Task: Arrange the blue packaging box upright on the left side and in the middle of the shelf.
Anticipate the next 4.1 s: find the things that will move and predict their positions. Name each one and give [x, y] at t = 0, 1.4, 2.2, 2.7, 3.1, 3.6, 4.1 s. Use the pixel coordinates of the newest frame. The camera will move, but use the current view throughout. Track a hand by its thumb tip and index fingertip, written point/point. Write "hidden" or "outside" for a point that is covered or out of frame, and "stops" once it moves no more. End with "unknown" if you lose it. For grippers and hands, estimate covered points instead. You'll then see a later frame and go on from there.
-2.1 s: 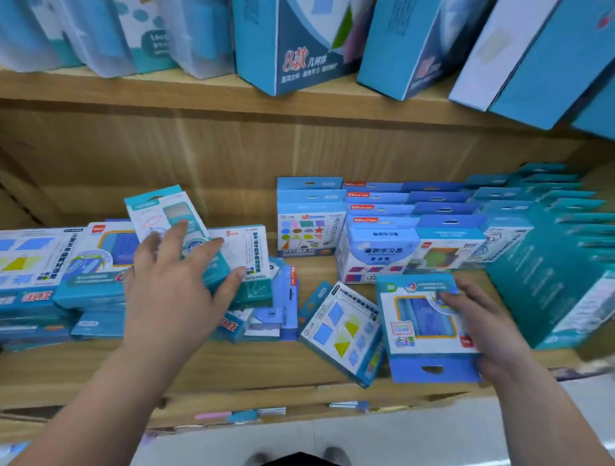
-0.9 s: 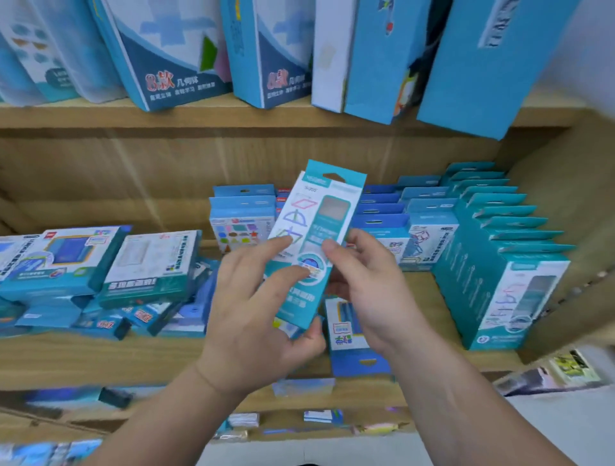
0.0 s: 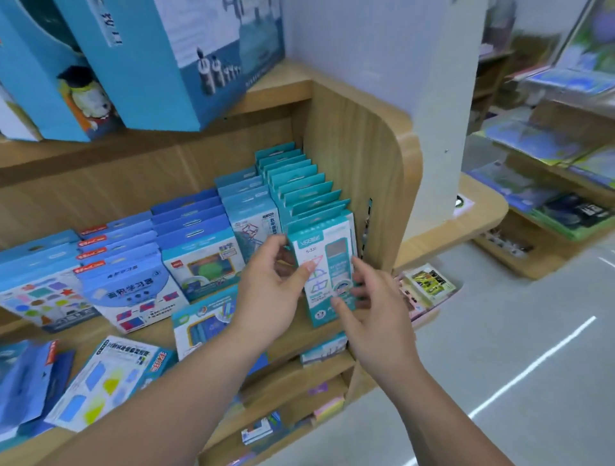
blue counting sticks box: [211, 325] [211, 325] [240, 331] [287, 308] stops
box with yellow triangles and blue quadrilaterals: [111, 384] [111, 384] [136, 382] [68, 415] stops
left hand: [312, 262]/[305, 243] [201, 297]/[190, 284] [141, 433]/[139, 349] outside outside outside outside
right hand: [335, 297]/[350, 256] [250, 287]/[252, 268] [209, 372]/[194, 319] [61, 370]/[76, 336] outside outside outside

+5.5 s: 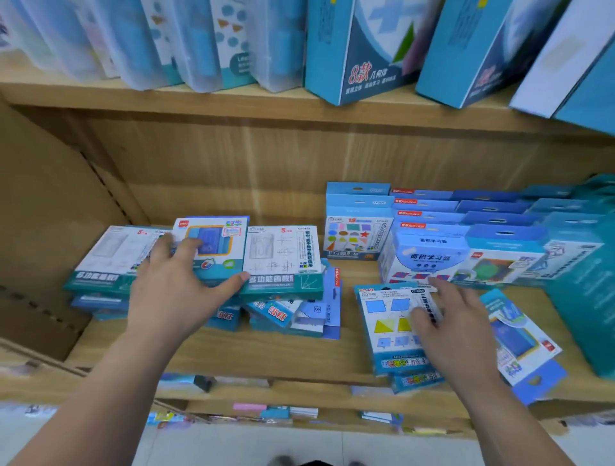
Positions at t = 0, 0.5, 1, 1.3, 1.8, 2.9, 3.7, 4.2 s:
box with yellow triangles and blue quadrilaterals: [396, 327] [561, 350] stops
blue counting sticks box: [209, 245] [206, 235] [450, 290] [513, 333] [517, 327] hidden hidden hidden
white and teal drawing ruler box: [282, 259] [282, 259] [282, 259] [282, 259] [282, 259] [279, 247] [166, 188] [155, 203]
white and teal drawing ruler box: [115, 259] [115, 259] [115, 259] [115, 259] [115, 259] [151, 257] [155, 269] [151, 273]
left hand: [243, 271]/[201, 245] [229, 262]/[182, 217] [478, 368]/[430, 278] [473, 372]/[427, 299] [418, 325]/[387, 279] [158, 262]/[134, 234] [161, 275]/[124, 239] [154, 281]/[116, 234]
right hand: [417, 312]/[428, 282] [401, 313]/[411, 294] [473, 285]/[474, 270] [541, 317]/[529, 304] [514, 288]/[515, 276] [280, 220]/[301, 187] [179, 189]/[184, 169] [174, 196]/[179, 186]

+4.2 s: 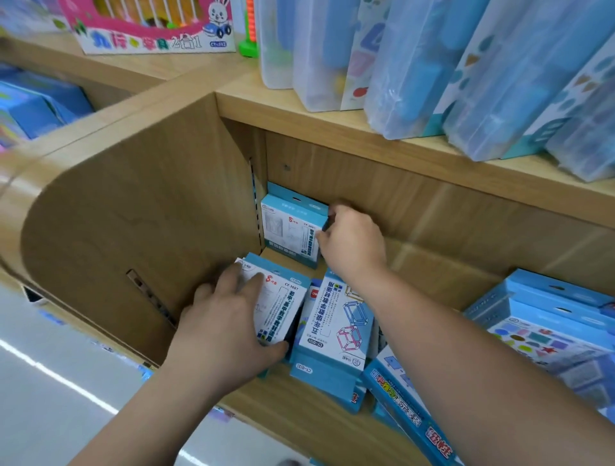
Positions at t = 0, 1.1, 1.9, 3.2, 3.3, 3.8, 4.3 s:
white and teal drawing ruler box: [292, 226] hidden [298, 197] stops
white and teal drawing ruler box: [272, 303] [300, 227] [286, 233] stops
light blue box with wireframe cubes: [336, 329] [336, 329] [336, 329] [454, 290] [486, 305] outside outside
left hand: [294, 337]/[263, 263] [283, 336]/[272, 297] [299, 328]/[288, 291] [422, 325]/[402, 256] [451, 329]/[421, 268] outside outside
right hand: [320, 229]/[326, 218] [309, 227]/[317, 213] [362, 251]/[364, 245] [480, 303]/[520, 259] [511, 322]/[559, 281] outside outside

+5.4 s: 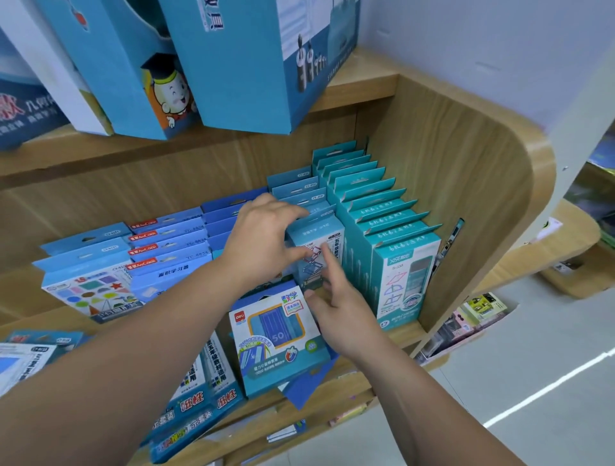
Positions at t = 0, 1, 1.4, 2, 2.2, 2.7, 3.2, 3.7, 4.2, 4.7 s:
blue counting sticks box: [306, 384] [306, 384] [306, 384] [306, 384] [306, 384] [306, 384] [306, 384] [306, 384] [306, 384] [279, 341]
blue counting sticks box: [279, 336] [279, 336] [272, 337] [268, 339] [267, 336] [51, 318] outside [22, 292] [9, 293] outside
left hand: [309, 259]/[301, 217] [256, 300]/[246, 276] [202, 384]/[177, 348] [197, 388]/[177, 339] [183, 380]/[175, 327] outside outside outside outside [125, 326]/[115, 306]
right hand: [306, 287]/[325, 237] [293, 318]/[300, 293] [270, 348]/[277, 293] [254, 347]/[266, 271] [259, 342]/[257, 276] [42, 333]/[33, 261] [30, 310]/[44, 269] [63, 320]/[67, 276] [58, 319]/[52, 286] [242, 329]/[274, 294]

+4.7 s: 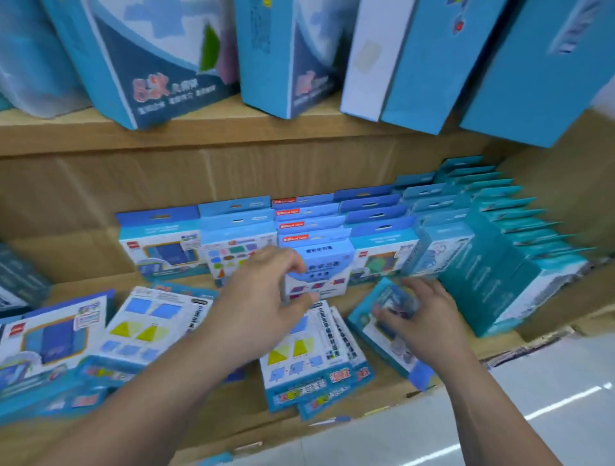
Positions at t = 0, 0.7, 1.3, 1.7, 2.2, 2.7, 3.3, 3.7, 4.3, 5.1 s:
blue counting sticks box: [392, 329] [405, 330] [358, 271] [194, 224] [144, 243] [163, 255] stops
box with yellow triangles and blue quadrilaterals: [303, 356] [303, 356] [303, 356] [303, 356] [303, 356] [303, 356] [303, 356] [299, 349] [258, 316] [116, 278]
box with yellow triangles and blue quadrilaterals: [149, 331] [149, 331] [149, 331] [149, 331] [149, 331] [149, 331] [152, 341] [156, 339] [105, 341] outside
left hand: [319, 291]/[307, 272] [401, 323]/[402, 267] [329, 288]/[315, 264] [162, 315]/[143, 274] [141, 370]/[157, 304] [138, 368]/[150, 306] [152, 347]/[147, 299] [177, 340]/[139, 283] [116, 301]/[105, 274] [22, 259]/outside
right hand: [373, 312]/[396, 284] [410, 349]/[422, 303] [390, 284]/[396, 251] [216, 227]/[221, 200] [149, 243]/[148, 213] [165, 255]/[165, 219] [260, 325]/[275, 295] [254, 350]/[293, 297] [260, 270]/[256, 267] [156, 265]/[150, 215]

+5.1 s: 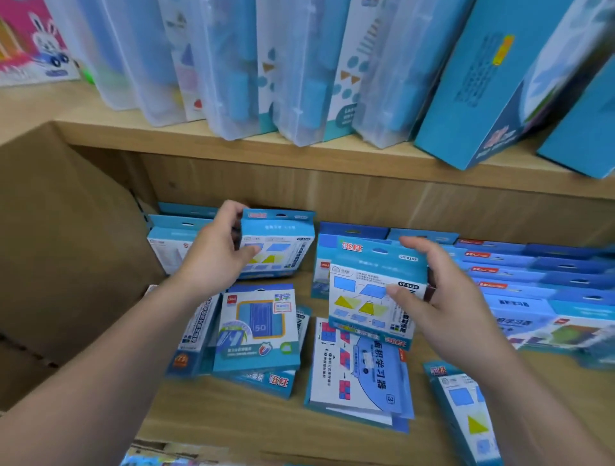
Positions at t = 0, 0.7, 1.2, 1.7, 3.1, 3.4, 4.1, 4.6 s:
box with yellow triangles and blue quadrilaterals: [375, 291] [364, 279] [304, 252] [271, 263] [273, 257] stops
box with yellow triangles and blue quadrilaterals: [276, 244] [282, 249] [281, 221] stops
blue counting sticks box: [257, 327] [257, 327] [257, 327] [257, 327] [248, 341] [247, 321] [367, 277] [353, 284]
left hand: [258, 246]/[252, 218] [267, 260]/[252, 256] [291, 348]/[271, 288] [270, 371]/[242, 330] [250, 370]/[210, 334] [236, 342]/[205, 292] [340, 273]/[332, 259] [329, 280]/[317, 267]
right hand: [389, 284]/[398, 239] [379, 280]/[390, 249] [324, 249]/[329, 218] [287, 257]/[290, 228] [260, 322]/[272, 301] [270, 291]/[275, 279] [394, 276]/[406, 249] [377, 279]/[387, 252]

